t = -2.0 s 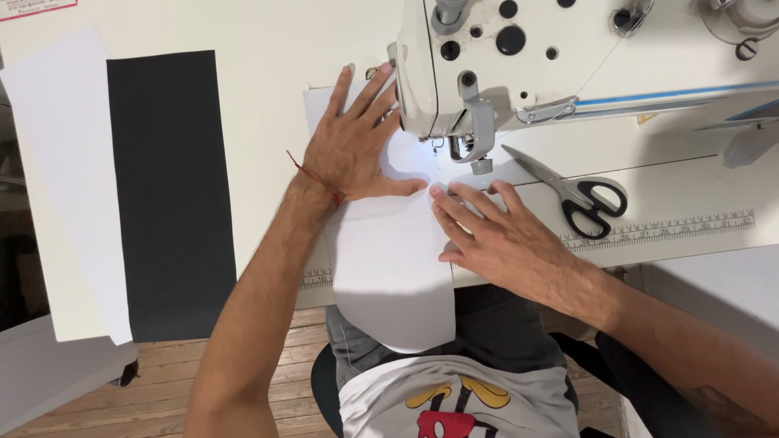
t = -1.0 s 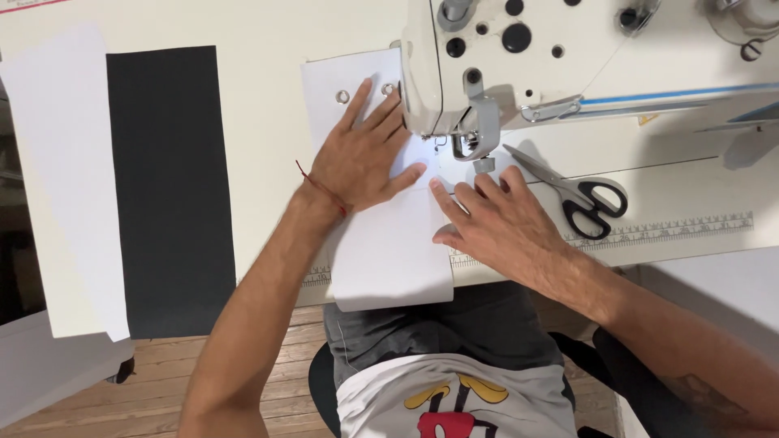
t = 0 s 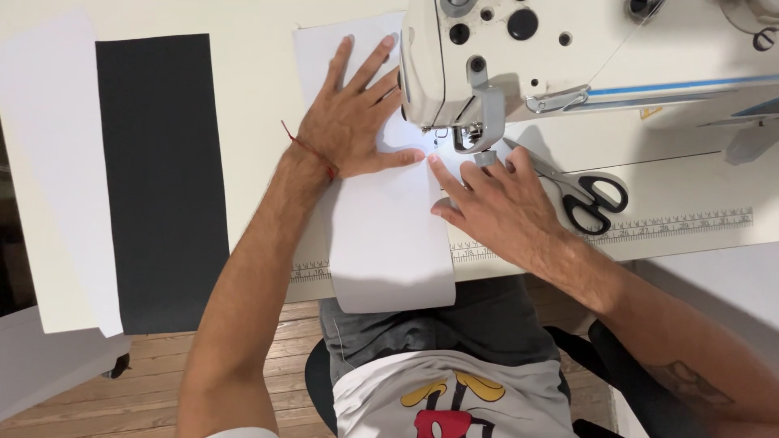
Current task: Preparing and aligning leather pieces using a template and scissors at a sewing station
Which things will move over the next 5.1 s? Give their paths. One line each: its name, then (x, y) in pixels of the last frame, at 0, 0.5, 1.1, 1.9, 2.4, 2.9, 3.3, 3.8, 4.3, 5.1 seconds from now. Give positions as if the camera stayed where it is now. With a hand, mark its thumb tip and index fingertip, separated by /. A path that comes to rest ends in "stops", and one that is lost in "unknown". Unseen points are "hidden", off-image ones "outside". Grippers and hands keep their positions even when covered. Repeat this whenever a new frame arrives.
white panel with two metal eyelets: (380, 180) (380, 169) (379, 160) (371, 155) (377, 164) (371, 160) (372, 165) (373, 169) (273, 189) (261, 223)
black-handled scissors: (571, 185) (571, 185) (571, 185) (571, 185) (571, 185) (569, 190) (557, 205) (486, 257) (398, 232) (467, 215)
left hand: (426, 158)/(387, 109) (425, 147)/(423, 57) (419, 136)/(386, 75) (406, 134)/(394, 60) (418, 139)/(384, 76) (337, 94)/(266, 63) (337, 106)/(287, 70) (346, 139)/(270, 83) (234, 183)/(153, 154) (193, 204)/(144, 171)
right hand: (433, 208)/(436, 158) (430, 196)/(432, 142) (647, 181)/(683, 144) (675, 185)/(706, 149) (667, 192)/(720, 147) (593, 218)/(598, 182) (582, 232)/(596, 177) (483, 297)/(465, 266) (418, 246)/(389, 251) (469, 248)/(461, 205)

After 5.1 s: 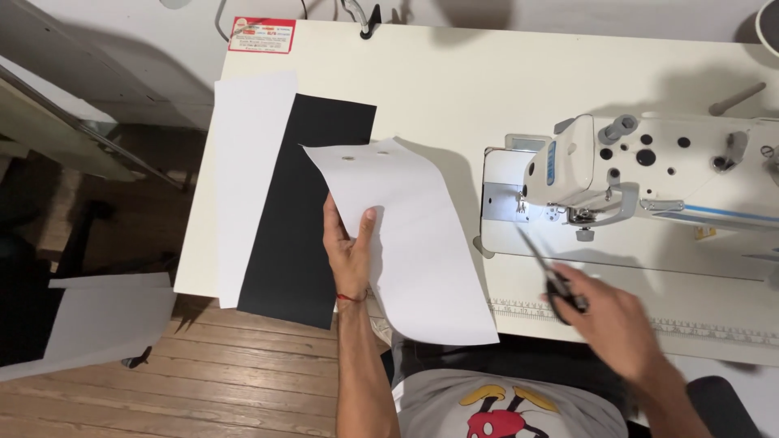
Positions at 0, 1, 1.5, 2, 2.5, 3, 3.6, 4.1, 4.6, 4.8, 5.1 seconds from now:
white panel with two metal eyelets: (408, 237) (306, 302) (249, 289) (253, 294) (312, 305) (386, 312) (407, 311) (418, 304) (294, 323) (169, 219) hidden
black leather piece: (298, 213) (298, 213) (352, 160) (480, 282) (376, 338) (391, 332) (412, 338) (419, 335) (366, 355) (327, 264) (364, 237)
black-handled scissors: (551, 275) (590, 276) stops
left hand: (369, 211)/(338, 181) (280, 332)/(285, 324) (208, 324)/(233, 307) (218, 381)/(217, 362) (265, 402)/(259, 372) (285, 377)/(290, 343) (299, 362)/(318, 359) (313, 355)/(323, 365) (241, 425)/(275, 347) (458, 222)/(452, 214) (497, 223)/(496, 211)
right hand: (552, 301)/(550, 265) (379, 194)/(375, 200) (364, 129)/(375, 117) (431, 392)/(498, 414) (350, 413)/(451, 293) (429, 345)/(475, 295) (507, 325)/(503, 309) (523, 328)/(517, 331) (461, 365)/(460, 362) (471, 319)/(459, 311) (498, 303)/(517, 266)

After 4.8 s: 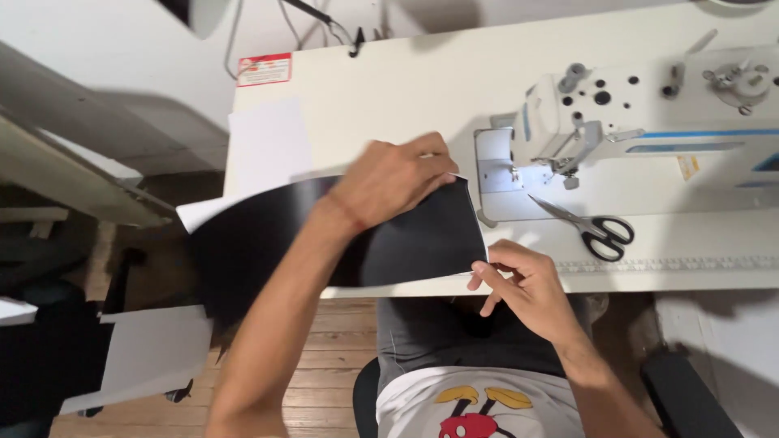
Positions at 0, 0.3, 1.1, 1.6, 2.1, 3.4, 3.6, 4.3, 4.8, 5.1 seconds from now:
black leather piece: (347, 243) (384, 220) (406, 210) (410, 202) (415, 202) (418, 211) (418, 213) (418, 210) (420, 210) (421, 205)
left hand: (450, 176)/(446, 173) (495, 192)/(493, 183) (508, 186)/(501, 182) (510, 177)/(498, 169) (510, 175)/(499, 168) (526, 211)/(516, 181) (524, 212)/(516, 182) (524, 213)/(514, 181) (525, 211)/(516, 179) (527, 207)/(517, 175)
right hand: (480, 267)/(469, 264) (506, 261)/(519, 226) (513, 255)/(509, 240) (517, 251)/(514, 231) (520, 249)/(516, 229) (624, 192)/(627, 174) (728, 208)/(747, 181) (720, 216)/(732, 191) (659, 237)/(670, 204) (545, 272)/(531, 250)

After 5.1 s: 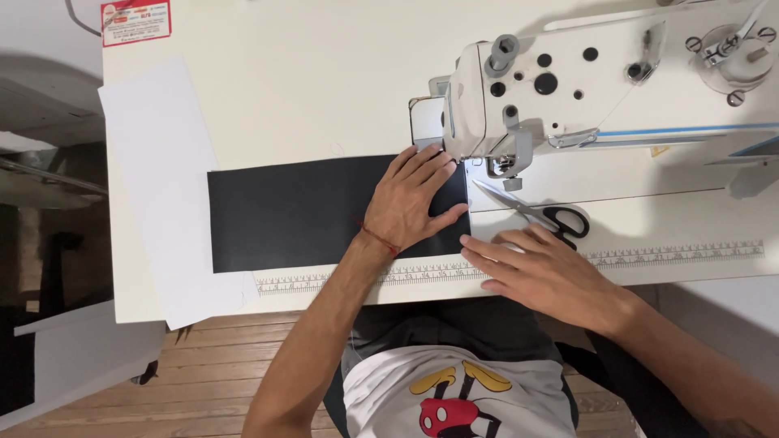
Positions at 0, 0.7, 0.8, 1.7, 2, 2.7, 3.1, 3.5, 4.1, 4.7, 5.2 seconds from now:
black leather piece: (337, 212) (340, 194) (341, 191) (338, 175) (338, 174) (337, 174) (335, 168) (331, 158) (332, 144) (332, 133) (329, 128)
left hand: (467, 203)/(456, 164) (467, 188)/(452, 158) (468, 180)/(451, 157) (471, 186)/(455, 142) (468, 186)/(453, 139) (464, 168)/(449, 142) (460, 163)/(454, 122) (469, 167)/(452, 114) (460, 173)/(455, 127) (456, 163)/(452, 115) (448, 158)/(445, 105)
right hand: (486, 283)/(471, 257) (485, 265)/(465, 239) (485, 263)/(465, 238) (484, 245)/(465, 221) (490, 235)/(473, 217) (483, 238)/(470, 217) (482, 236)/(469, 204) (481, 230)/(466, 192) (479, 221)/(464, 177) (473, 203)/(462, 166) (497, 222)/(494, 190)

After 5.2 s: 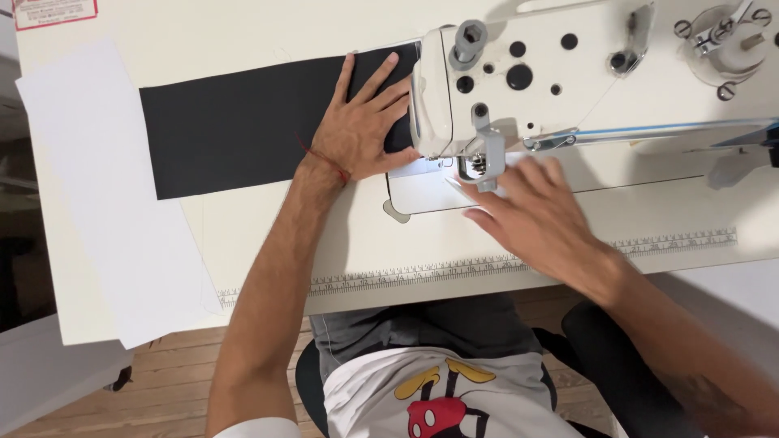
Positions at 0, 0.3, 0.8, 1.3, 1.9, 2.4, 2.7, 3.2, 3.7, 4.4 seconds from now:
black leather piece: (286, 122) (281, 115) (281, 114) (281, 110) (280, 107) (270, 122) (267, 148) (216, 177) (217, 186) (225, 199)
black-handled scissors: (525, 203) (525, 203) (525, 203) (525, 203) (525, 203) (510, 248) (480, 288) (297, 246) (302, 297) (278, 306)
left hand: (419, 151)/(414, 93) (412, 148)/(415, 93) (417, 145)/(419, 92) (419, 149)/(407, 101) (414, 132)/(411, 91) (411, 63)/(396, 45) (376, 51)/(363, 41) (274, 64)/(263, 58) (278, 77)/(276, 82) (291, 75)/(287, 85)
right hand: (473, 219)/(469, 184) (652, 191)/(676, 167) (658, 204)/(687, 166) (659, 207)/(709, 164) (625, 230)/(641, 196) (535, 250)/(532, 211) (492, 304)/(487, 249) (382, 205)/(355, 224) (391, 277)/(380, 273) (383, 270)/(394, 268)

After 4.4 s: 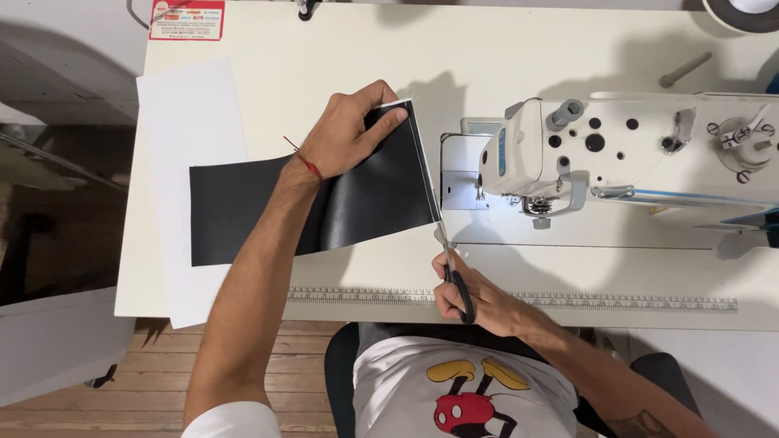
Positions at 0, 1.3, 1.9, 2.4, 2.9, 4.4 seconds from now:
black leather piece: (323, 201) (338, 209) (344, 211) (345, 222) (345, 221) (287, 267)
black-handled scissors: (450, 265) (454, 251) (460, 247) (457, 236) (454, 230) (409, 305)
left hand: (403, 112)/(393, 119) (419, 128)/(414, 135) (426, 136)/(421, 143) (431, 145)/(426, 152) (428, 146)/(422, 154) (388, 253)/(360, 238)
right hand: (441, 283)/(446, 285) (444, 269)/(440, 272) (454, 265)/(436, 266) (449, 254)/(424, 246) (449, 241)/(426, 244) (433, 339)/(385, 313)

